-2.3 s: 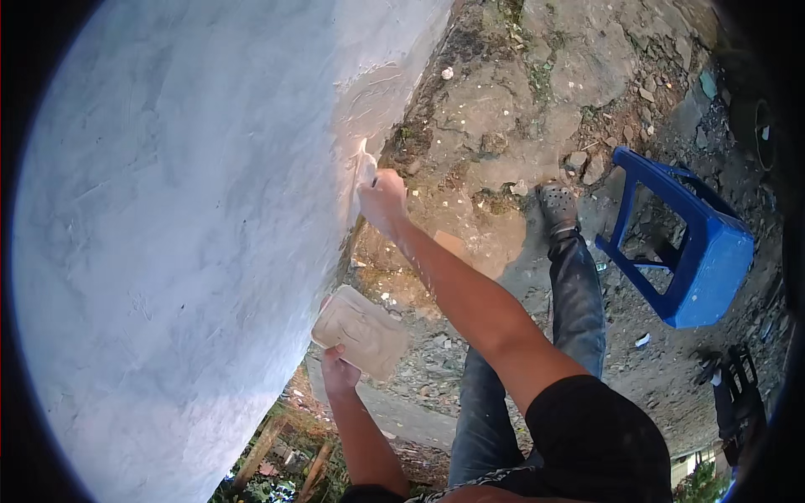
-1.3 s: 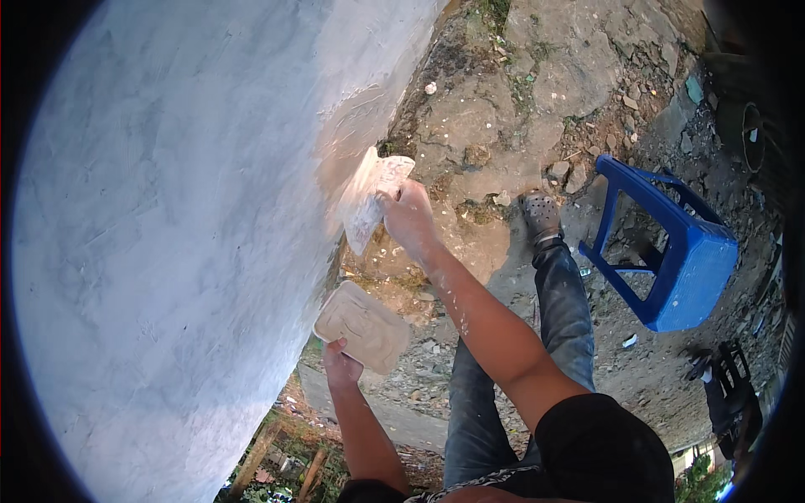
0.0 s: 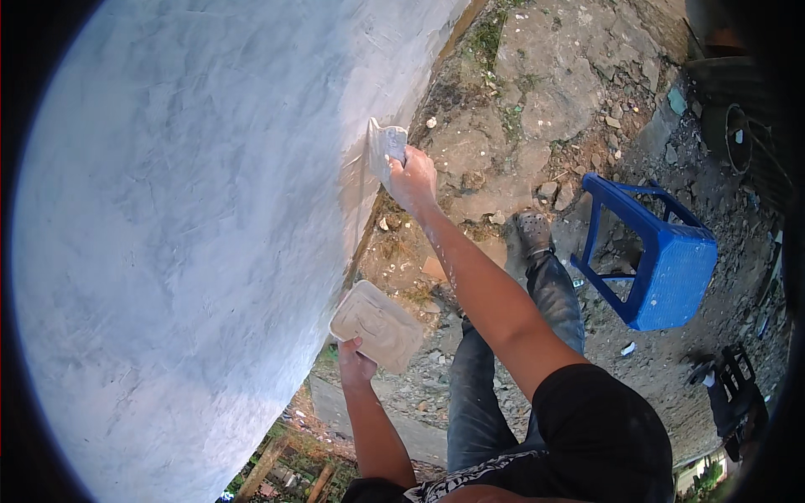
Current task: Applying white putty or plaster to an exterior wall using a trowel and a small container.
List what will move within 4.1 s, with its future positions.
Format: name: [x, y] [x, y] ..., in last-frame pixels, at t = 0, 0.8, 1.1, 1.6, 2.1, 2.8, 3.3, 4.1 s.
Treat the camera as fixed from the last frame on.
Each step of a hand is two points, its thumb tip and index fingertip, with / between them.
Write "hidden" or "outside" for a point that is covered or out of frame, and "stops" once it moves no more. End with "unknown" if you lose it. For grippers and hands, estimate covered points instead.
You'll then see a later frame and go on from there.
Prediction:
white plastic putty container: [376, 327] [374, 338] [373, 338] [342, 345] [135, 493] hidden hidden hidden
flat putty-covered scraper: [387, 151] [395, 166] [367, 188] [392, 272] hidden hidden hidden hidden
left hand: [358, 339]/[356, 311] [358, 350]/[355, 323] [356, 348]/[357, 324] [317, 366]/[321, 329] outside/[73, 402] unknown
right hand: [393, 157]/[396, 155] [399, 165]/[410, 158] [367, 196]/[370, 191] [399, 285]/[407, 280] unknown

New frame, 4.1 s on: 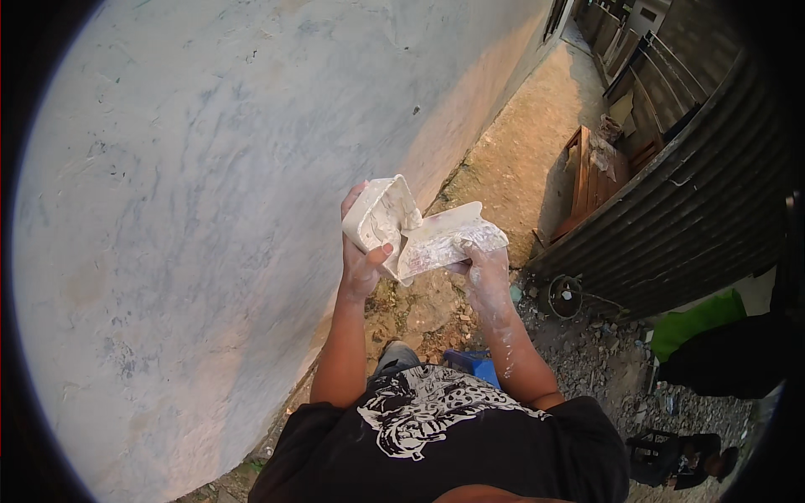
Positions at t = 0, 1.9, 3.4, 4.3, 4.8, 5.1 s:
white plastic putty container: [381, 226] [362, 212] [379, 186] [399, 156] [372, 181] [364, 182]
flat putty-covered scraper: [450, 240] [391, 126] [421, 144] [438, 152] [410, 116] [392, 143]
left hand: [388, 248]/[366, 183] [349, 205]/[341, 198] [362, 179]/[357, 175] [375, 151]/[373, 139] [347, 180]/[341, 166] [340, 182]/[335, 166]
right hand: [462, 241]/[461, 224] [390, 141]/[390, 129] [429, 148]/[421, 147] [451, 162]/[442, 149] [413, 133]/[411, 125] [403, 153]/[397, 147]

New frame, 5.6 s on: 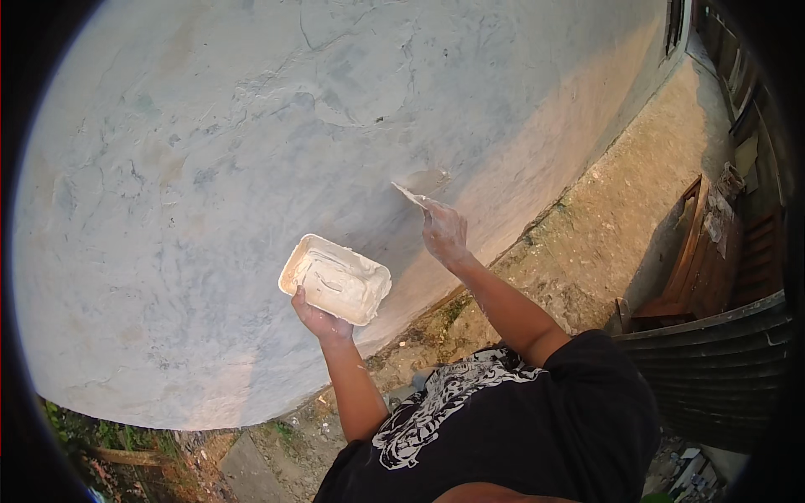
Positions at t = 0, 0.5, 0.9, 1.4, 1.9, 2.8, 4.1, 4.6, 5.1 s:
white plastic putty container: [335, 279] [339, 276] [351, 264] [370, 224] [381, 217] [374, 221] [274, 263] [279, 264] [300, 264]
flat putty-covered scraper: [413, 197] [440, 173] [443, 196] [475, 216] [476, 220] [457, 182] [361, 88] [412, 96] [428, 186]
left hand: [297, 287]/[313, 257] [301, 283]/[316, 255] [317, 268]/[331, 242] [353, 234]/[334, 190] [390, 241]/[342, 177] [372, 246]/[338, 191] [255, 288]/[250, 257] [260, 289]/[256, 258] [275, 287]/[268, 246]
right hand: [430, 207]/[428, 197] [435, 186]/[440, 183] [450, 197]/[447, 192] [490, 206]/[489, 185] [486, 212]/[485, 191] [467, 187]/[467, 158] [374, 118]/[365, 91] [419, 134]/[407, 99] [426, 194]/[424, 178]

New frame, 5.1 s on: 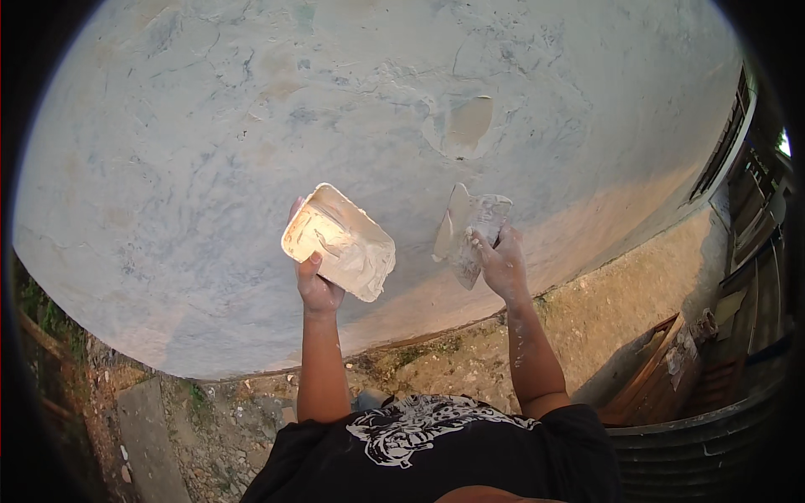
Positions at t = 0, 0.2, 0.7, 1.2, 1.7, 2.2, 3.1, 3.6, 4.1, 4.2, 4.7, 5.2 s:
white plastic putty container: [338, 243] [358, 240] [380, 244] [402, 253] [362, 248] [289, 264] [311, 237] [300, 240] [305, 238] [304, 241] [319, 228] [332, 219]
flat putty-covered scraper: [472, 231] [451, 242] [407, 236] [422, 239] [497, 167] [388, 128] [458, 142] [463, 188] [425, 192] [427, 197] [465, 121] [532, 92]
left hand: [309, 251]/[313, 212] [324, 244]/[331, 195] [364, 243]/[373, 195] [361, 221]/[399, 199] [296, 232]/[346, 210] [228, 263]/[263, 231] [248, 231]/[287, 205] [235, 246]/[266, 211] [239, 245]/[271, 209] [236, 248]/[267, 212] [252, 230]/[288, 195] [262, 218]/[301, 185]
right hand: [469, 237]/[471, 224] [459, 240]/[460, 223] [417, 239]/[423, 226] [427, 236]/[423, 222] [501, 174]/[504, 155] [394, 161]/[387, 131] [471, 176]/[462, 147] [467, 213]/[458, 186] [441, 208]/[425, 184] [442, 217]/[429, 193] [461, 151]/[459, 123] [532, 119]/[535, 100]

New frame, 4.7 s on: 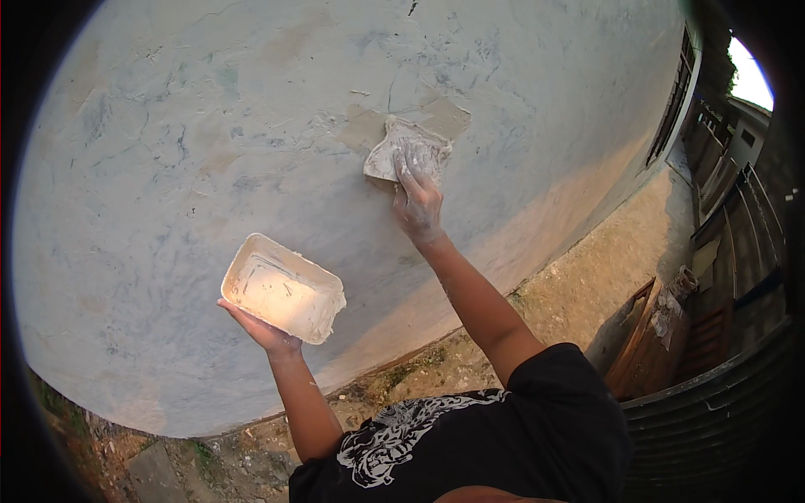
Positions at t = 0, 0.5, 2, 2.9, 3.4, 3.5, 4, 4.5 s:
white plastic putty container: [283, 288] [294, 277] hidden [239, 333] [241, 327] [238, 331] [243, 316] [286, 314]
flat putty-covered scraper: [406, 152] [470, 110] [411, 199] [439, 154] [456, 168] [465, 177] [370, 160] [480, 267]
right hand: [407, 183]/[401, 156] [475, 137]/[475, 117] [419, 222]/[414, 205] [429, 164]/[442, 149] [446, 183]/[452, 169] [457, 188]/[467, 176] [374, 176]/[379, 158] [485, 262]/[488, 254]

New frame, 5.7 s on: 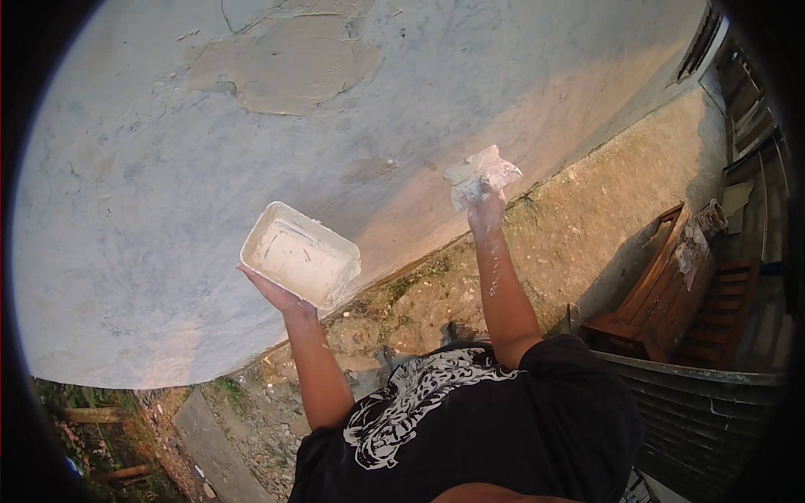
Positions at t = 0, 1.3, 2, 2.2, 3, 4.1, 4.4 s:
white plastic putty container: [301, 257] [279, 267] [211, 267] [215, 256] [217, 218] [214, 231] [218, 223]
flat putty-covered scraper: [482, 177] [351, 6] [350, 16] [288, 92] [279, 111] [395, 23] [348, 88]
left hand: [240, 267]/[265, 227] [221, 291]/[239, 248] [167, 295]/[177, 250] [167, 282]/[182, 234] [157, 250]/[179, 192] [156, 255]/[183, 196] [157, 248]/[187, 190]
right hand: [481, 177]/[482, 169] [365, 37]/[362, 7] [365, 40]/[354, 9] [314, 109]/[281, 89] [310, 127]/[284, 108] [411, 46]/[411, 29] [366, 107]/[362, 89]

